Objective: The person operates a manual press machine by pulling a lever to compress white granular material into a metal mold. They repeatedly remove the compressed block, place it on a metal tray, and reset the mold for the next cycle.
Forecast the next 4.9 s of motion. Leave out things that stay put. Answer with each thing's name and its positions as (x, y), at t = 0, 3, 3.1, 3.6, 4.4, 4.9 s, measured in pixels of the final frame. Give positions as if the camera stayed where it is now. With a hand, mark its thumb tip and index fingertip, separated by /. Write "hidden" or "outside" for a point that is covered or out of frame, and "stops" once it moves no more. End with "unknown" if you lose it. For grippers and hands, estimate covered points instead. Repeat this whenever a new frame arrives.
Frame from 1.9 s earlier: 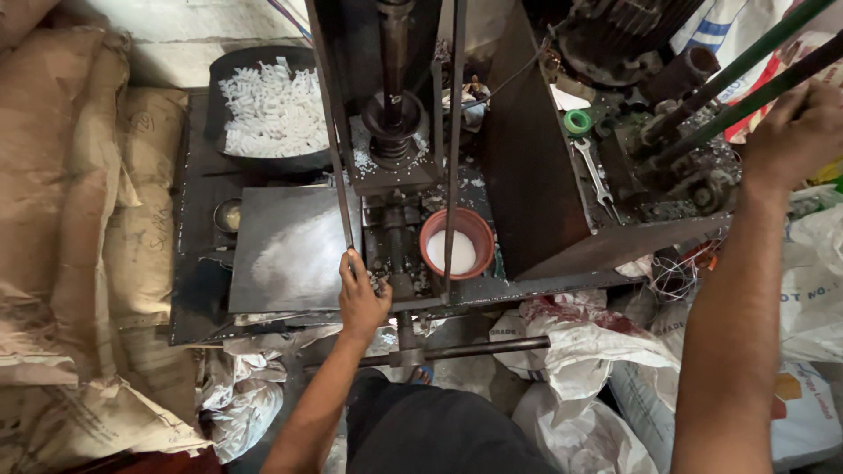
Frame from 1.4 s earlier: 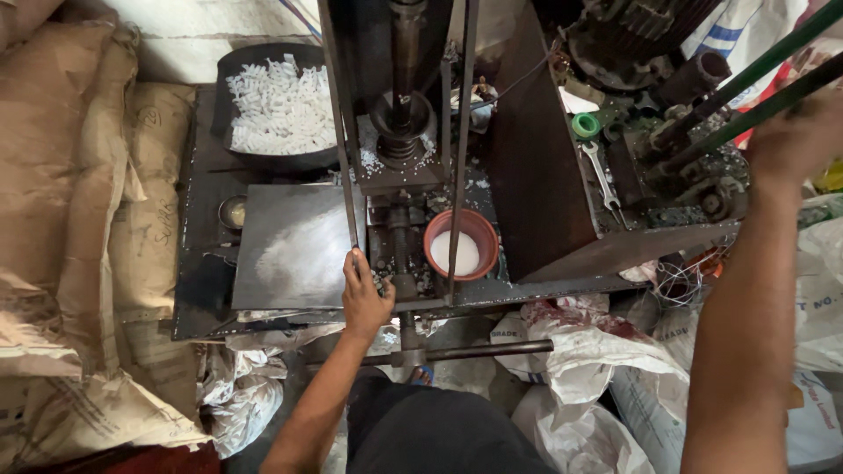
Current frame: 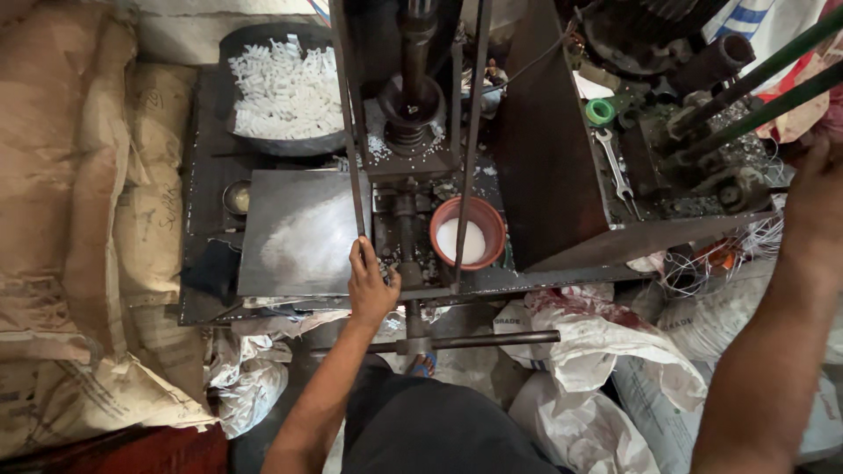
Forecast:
left hand: (391, 269)/(361, 237) (390, 264)/(361, 233) (387, 269)/(362, 237) (325, 363)/(319, 352) (318, 359)/(310, 355) (320, 359)/(311, 357)
right hand: (820, 153)/(817, 150) (750, 200)/(781, 189) (669, 236)/(681, 225) (495, 304)/(508, 323) stops

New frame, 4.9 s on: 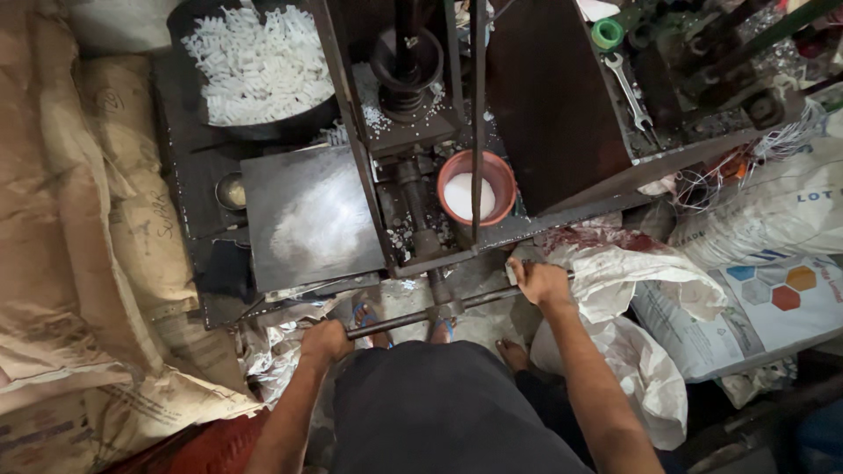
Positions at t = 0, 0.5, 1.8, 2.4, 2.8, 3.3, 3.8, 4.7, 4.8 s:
left hand: (348, 339)/(338, 337) (365, 258)/(361, 248) (386, 165)/(380, 154) (388, 171)/(343, 128) (389, 174)/(332, 125) (390, 177)/(361, 135) (395, 176)/(376, 149) (397, 175)/(370, 152) (396, 174)/(369, 151)
right hand: (513, 262)/(527, 276) (479, 252)/(480, 249) (429, 180)/(422, 173) (439, 178)/(435, 163) (432, 176)/(443, 150) (430, 178)/(429, 168) (426, 181)/(419, 170) (423, 177)/(420, 174) (424, 177)/(424, 174)

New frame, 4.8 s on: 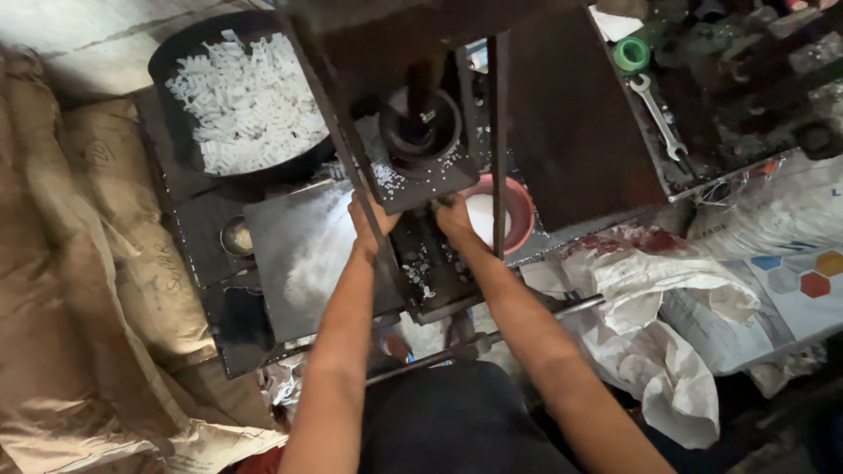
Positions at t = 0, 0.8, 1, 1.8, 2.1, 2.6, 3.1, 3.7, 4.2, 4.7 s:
two-part metal mold: (415, 213) (344, 237) stops
black work glove: (245, 317) (245, 317) (245, 317) (245, 317) (247, 314) (299, 312) (339, 333) (364, 326) (350, 330) (362, 331)
left hand: (404, 202)/(373, 179) (347, 285)/(333, 281) (377, 355)/(372, 354) (251, 346)/(211, 354) (225, 328)/(212, 318) (272, 350)/(272, 349) (317, 359)/(308, 347) (335, 344)/(327, 330) (337, 357)/(338, 331) (326, 348)/(319, 323)
right hand: (433, 198)/(432, 194) (520, 301)/(492, 309) (602, 363)/(638, 323) (503, 332)/(508, 312) (395, 359)/(393, 344) (287, 374)/(276, 335) (343, 345)/(336, 335) (344, 324)/(341, 318) (343, 355)/(341, 342) (348, 358)/(349, 343)

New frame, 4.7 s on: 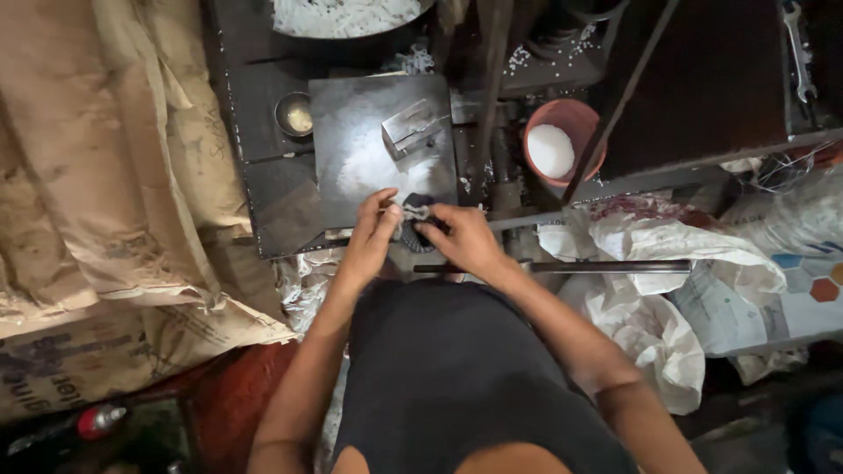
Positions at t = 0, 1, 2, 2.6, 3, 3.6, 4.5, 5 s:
two-part metal mold: (412, 129) (412, 129) (412, 129) (412, 129) (412, 129) (412, 129) (431, 124) (398, 150)
black work glove: (416, 224) (383, 204) (367, 177) (328, 178) (313, 182) (450, 313) (396, 139) (365, 179)
left hand: (399, 216)/(395, 191) (371, 209)/(384, 202) (342, 150)/(375, 147) (264, 135)/(299, 164) (235, 126)/(279, 164) (427, 254)/(459, 243) (433, 146)/(412, 105) (403, 169)/(373, 135)
right hand: (421, 228)/(423, 215) (394, 253)/(387, 240) (352, 255)/(345, 246) (355, 268)/(346, 259) (361, 250)/(350, 222) (355, 270)/(351, 259) (441, 230)/(437, 226) (434, 159)/(438, 154)

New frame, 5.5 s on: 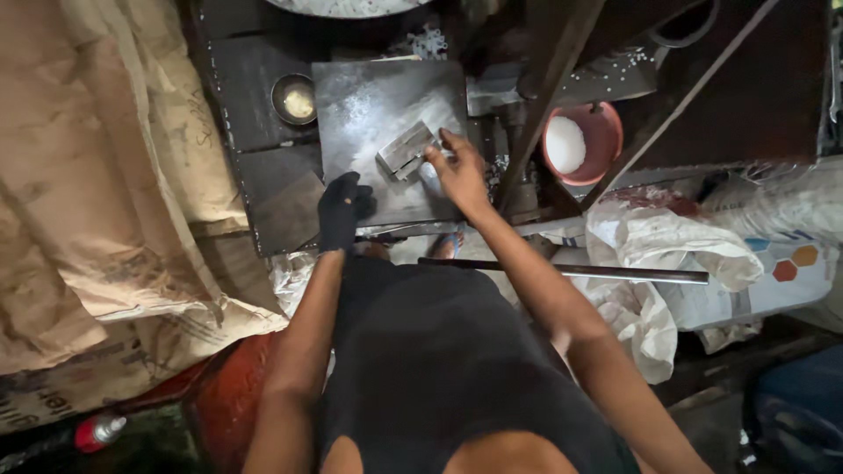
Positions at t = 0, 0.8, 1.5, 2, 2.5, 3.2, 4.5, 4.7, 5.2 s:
black work glove: (342, 211) (368, 170) (347, 206) (348, 207) (350, 204) (369, 176) (377, 181) (376, 179) (361, 205)
white molded plastic piece: hidden hidden hidden hidden hidden hidden (437, 172) (468, 218) (595, 200)
left hand: (351, 183)/(356, 178) (399, 142)/(395, 129) (357, 180)/(362, 172) (363, 185)/(365, 175) (364, 187)/(366, 173) (398, 150)/(391, 134) (403, 150)/(396, 137) (401, 150)/(391, 143) (369, 176)/(373, 172)
right hand: (430, 150)/(440, 132) (396, 182)/(445, 139) (442, 161)/(450, 141) (422, 155)/(433, 137) (422, 153)/(437, 139) (424, 152)/(428, 147) (447, 168)/(448, 158) (484, 209)/(485, 210) (605, 221)/(590, 184)

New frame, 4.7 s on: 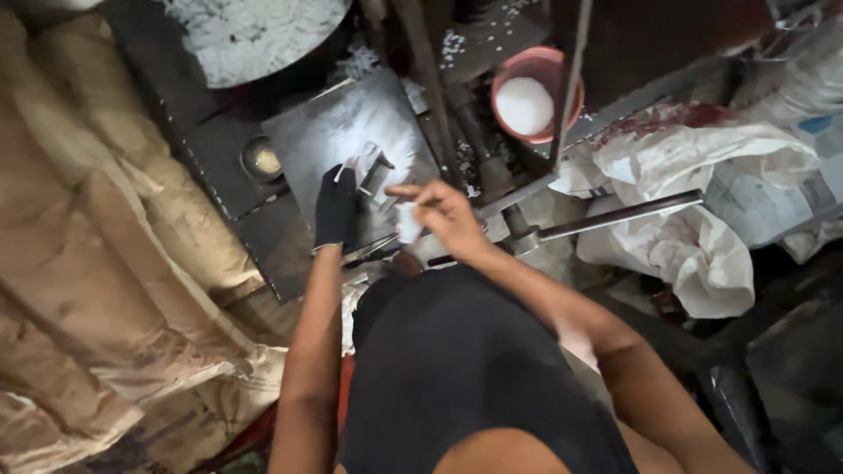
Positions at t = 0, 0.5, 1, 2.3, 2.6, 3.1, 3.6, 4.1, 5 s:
black work glove: (337, 207) (333, 235) (338, 237) (335, 234) (335, 236) (336, 236) (341, 234) (334, 233) (327, 189)
white molded plastic piece: (408, 221) (527, 166) (502, 126) hidden hidden (450, 106) outside (373, 316) hidden
left hand: (349, 173)/(343, 169) (332, 206)/(337, 200) (338, 209)/(341, 205) (341, 208)/(345, 202) (341, 209)/(344, 201) (343, 209)/(345, 202) (343, 207)/(349, 204) (334, 205)/(339, 201) (352, 165)/(349, 148)
right hand: (420, 209)/(424, 209) (542, 184)/(517, 152) (503, 139)/(496, 144) (460, 102)/(460, 100) (449, 94)/(451, 95) (458, 126)/(452, 130) outside (414, 301)/(409, 304) (388, 186)/(412, 153)

